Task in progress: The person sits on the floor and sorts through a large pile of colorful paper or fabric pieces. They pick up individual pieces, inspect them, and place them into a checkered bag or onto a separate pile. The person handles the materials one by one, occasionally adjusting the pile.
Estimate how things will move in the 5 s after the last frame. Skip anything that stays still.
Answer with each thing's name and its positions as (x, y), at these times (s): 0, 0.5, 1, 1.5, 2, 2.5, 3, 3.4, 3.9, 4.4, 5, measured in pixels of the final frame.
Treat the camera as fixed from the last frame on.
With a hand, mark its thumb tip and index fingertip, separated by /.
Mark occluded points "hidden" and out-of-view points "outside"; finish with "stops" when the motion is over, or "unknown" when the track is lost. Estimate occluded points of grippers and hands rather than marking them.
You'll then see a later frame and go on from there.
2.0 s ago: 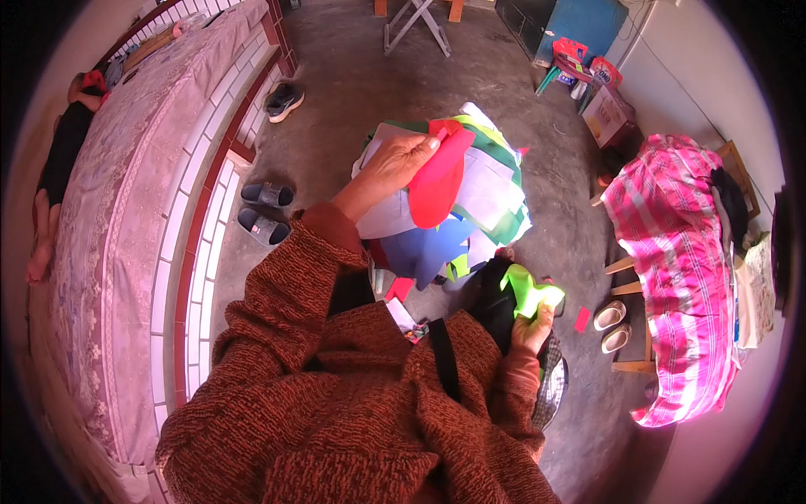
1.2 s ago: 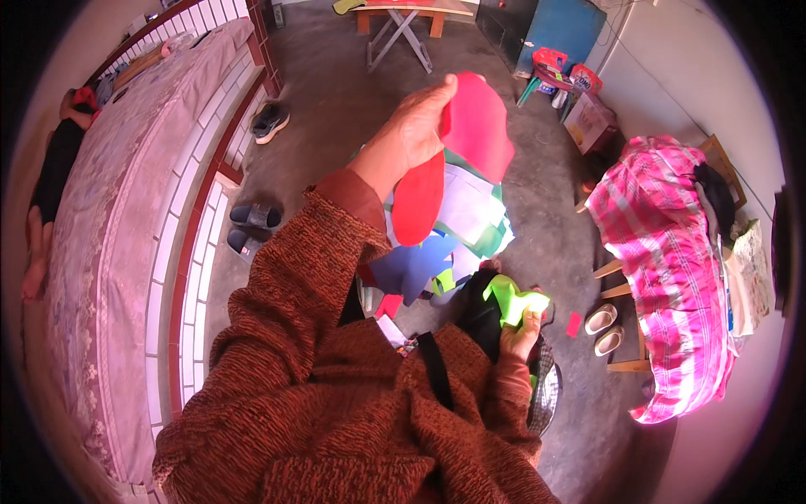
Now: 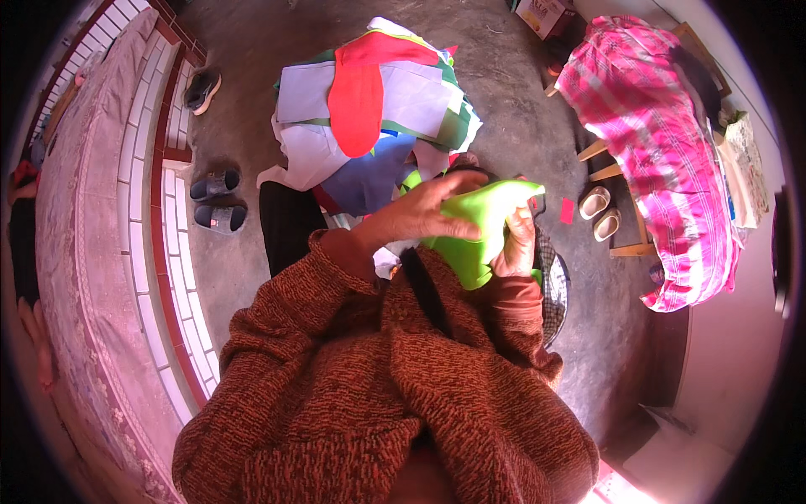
neon green fabric piece: (479, 227) (463, 228) (446, 219) (452, 218) (426, 123) (352, 111) (345, 113) (337, 113) stops
left hand: (477, 236)/(485, 182) (452, 204)/(464, 198) (450, 222)/(444, 190) (434, 202)/(436, 197) (406, 107)/(421, 85) (309, 100)/(318, 96) (308, 116)/(284, 97) (377, 146)/(367, 108) (380, 151)/(371, 109) (378, 153)/(372, 110) (423, 182)/(420, 152)
right hand: (515, 205)/(507, 185) (504, 198)/(472, 186) (469, 212)/(468, 190) (480, 202)/(467, 191) (477, 201)/(463, 195) (473, 201)/(460, 195) (493, 196)/(464, 188) (507, 198)/(473, 179) (471, 208)/(467, 192) (478, 200)/(461, 198) (510, 195)/(466, 178)

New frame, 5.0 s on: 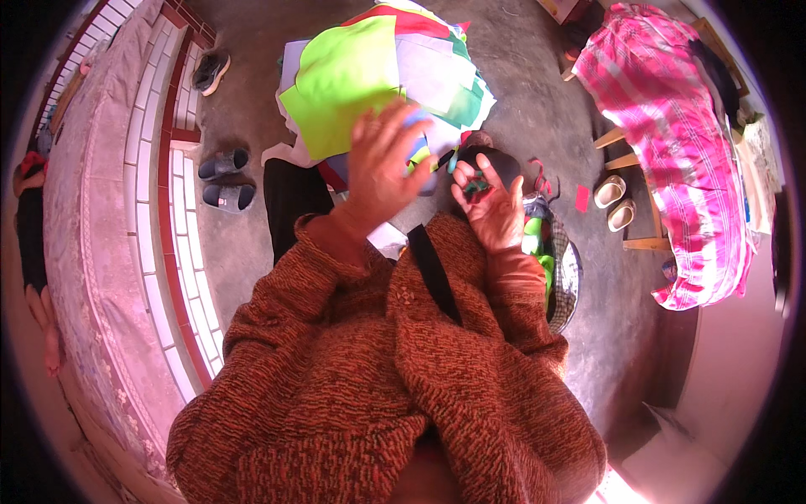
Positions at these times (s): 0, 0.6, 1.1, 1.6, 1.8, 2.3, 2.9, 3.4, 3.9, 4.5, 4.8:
small green and red plaid scrap: (476, 186) (451, 192) (457, 187) (457, 186) (454, 185) (445, 116) (421, 72) stops
left hand: (434, 158)/(430, 127) (451, 189)/(449, 185) (445, 177)/(446, 171) (440, 172)/(448, 170) (438, 170)/(447, 170) (441, 104)/(443, 98) (406, 42)/(414, 27) (399, 40)/(413, 27) (389, 39)/(403, 25) (387, 39)/(393, 24) (390, 38)/(392, 25)
right hand: (525, 177)/(479, 157) (505, 176)/(455, 166) (472, 199)/(462, 176) (472, 195)/(470, 190) (475, 191)/(473, 187) (480, 186)/(469, 181) (536, 195)/(524, 182) (518, 298)/(515, 297) (495, 282)/(508, 273) (483, 279)/(482, 272) (502, 248)/(505, 243)

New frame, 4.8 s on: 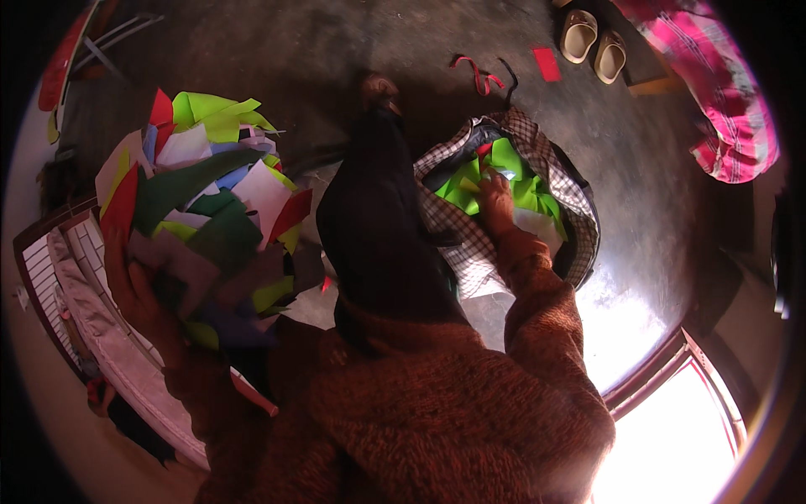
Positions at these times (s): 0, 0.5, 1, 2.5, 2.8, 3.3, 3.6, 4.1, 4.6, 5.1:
bunch of green and red fabric scraps: (501, 186) (496, 179) (487, 181) (550, 254) (547, 287) (350, 346) (325, 378) (335, 374) (343, 367) (328, 368)
rectangular red fabric piece: hidden hidden hidden (543, 222) (542, 260) (378, 330) (347, 341) (334, 351) (344, 360) (348, 368)
left hand: (128, 260)/(120, 229) (125, 265)/(115, 235) (122, 275)/(114, 247) (135, 250)/(119, 230) (140, 246)/(120, 228) (159, 329)/(132, 319) (334, 344)/(301, 316) (316, 331)/(297, 329) (327, 350)/(327, 345) (355, 367)/(355, 356)
right hand: (478, 194)/(479, 186) (473, 190)/(473, 183) (502, 171)/(518, 166) (564, 224)/(567, 198) (559, 220)/(560, 182) (356, 254)/(325, 211) (335, 288)/(307, 249) (364, 290)/(340, 249) (374, 285)/(354, 241) (378, 288)/(357, 254)

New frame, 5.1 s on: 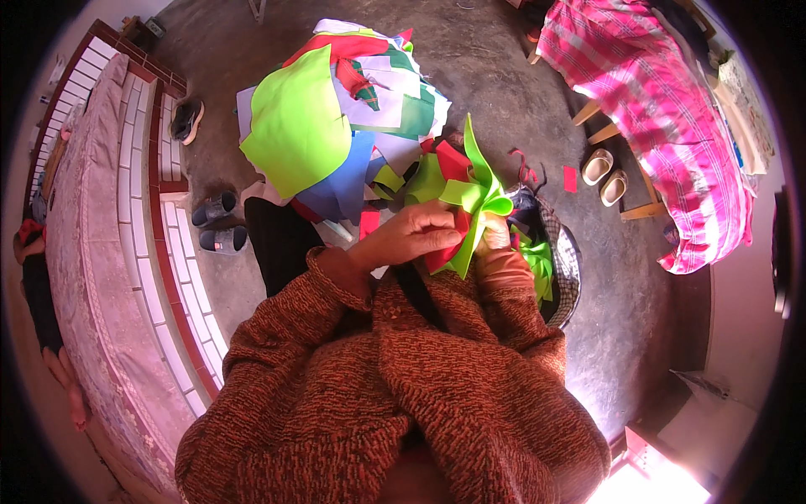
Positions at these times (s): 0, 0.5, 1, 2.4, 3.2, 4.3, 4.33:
bunch of green and red fabric scraps: (474, 199) (479, 214) (470, 210) (469, 205) (465, 205) (461, 210) (461, 211)
rectangular red fabric piece: (446, 242) (422, 185) (392, 105) (352, 72) (335, 83) stops
left hand: (456, 239)/(451, 239) (393, 161)/(404, 174) (367, 70)/(377, 55) (374, 106)/(372, 66) (451, 201)/(460, 180) (438, 197)/(433, 184) (438, 196)/(432, 184)
right hand: (478, 208)/(469, 186) (490, 204)/(480, 190) (491, 204)/(479, 193) (490, 197)/(477, 187) (475, 193)/(469, 175) (493, 185)/(463, 166) (493, 185)/(463, 167)

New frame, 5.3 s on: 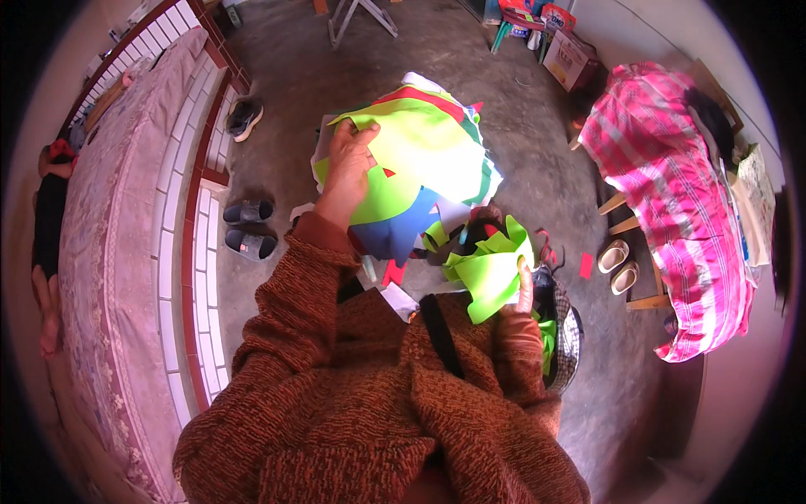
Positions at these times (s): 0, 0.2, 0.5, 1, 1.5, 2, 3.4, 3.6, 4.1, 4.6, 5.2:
bunch of green and red fabric scraps: (492, 269) (492, 268) (491, 267) (490, 267) (494, 270) (499, 256) (468, 277) (470, 278) (466, 275) (469, 276) (471, 280)
neon green fabric piece: hidden hidden hidden (486, 280) (486, 287) (488, 279) (463, 124) (437, 145) (437, 153) (430, 149) (430, 149)
left hand: (375, 124)/(373, 117) (376, 121)/(369, 104) (335, 121)/(293, 97) (403, 144)/(399, 114) (481, 267)/(482, 248) (483, 259)/(478, 253) (438, 81)/(434, 47) (408, 103)/(409, 69) (424, 130)/(433, 117) (442, 206)/(444, 192) (476, 261)/(472, 251)

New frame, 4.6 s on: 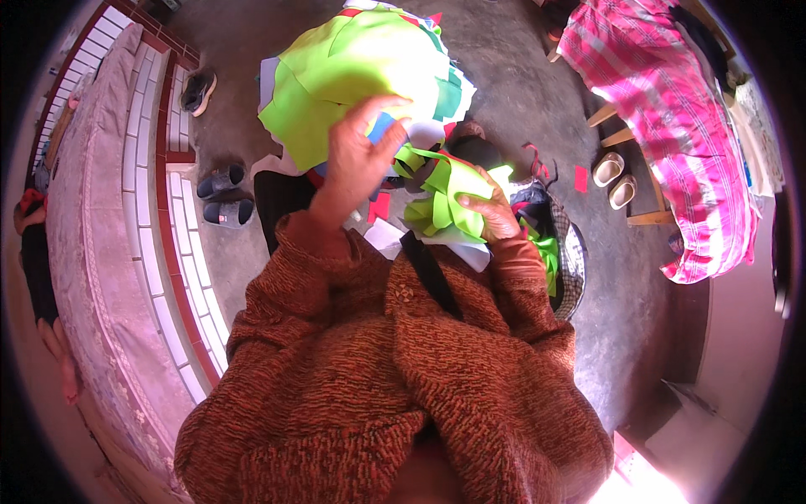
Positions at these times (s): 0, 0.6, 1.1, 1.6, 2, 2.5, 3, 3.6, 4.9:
bunch of green and red fabric scraps: (453, 199) (456, 204) (467, 210) (444, 220) (447, 207) (442, 206) (442, 201) (444, 205) (437, 205)
neon green fabric piece: (451, 186) (450, 189) (435, 182) (414, 144) (367, 36) (379, 48) (393, 62) stops
left hand: (407, 125)/(406, 109) (458, 182)/(452, 172) (442, 163)/(449, 153) (402, 122)/(402, 94) (326, 1)/outside (335, 17)/outside (368, 43)/(364, 18) (400, 104)/(396, 72) (417, 156)/(428, 168)
right hand: (460, 199)/(458, 163) (450, 208)/(452, 173) (443, 227)/(435, 182) (439, 231)/(440, 207) (442, 228)/(446, 204) (441, 226)/(446, 202) (442, 223)/(447, 200) (445, 213)/(447, 188) (448, 209)/(445, 183)

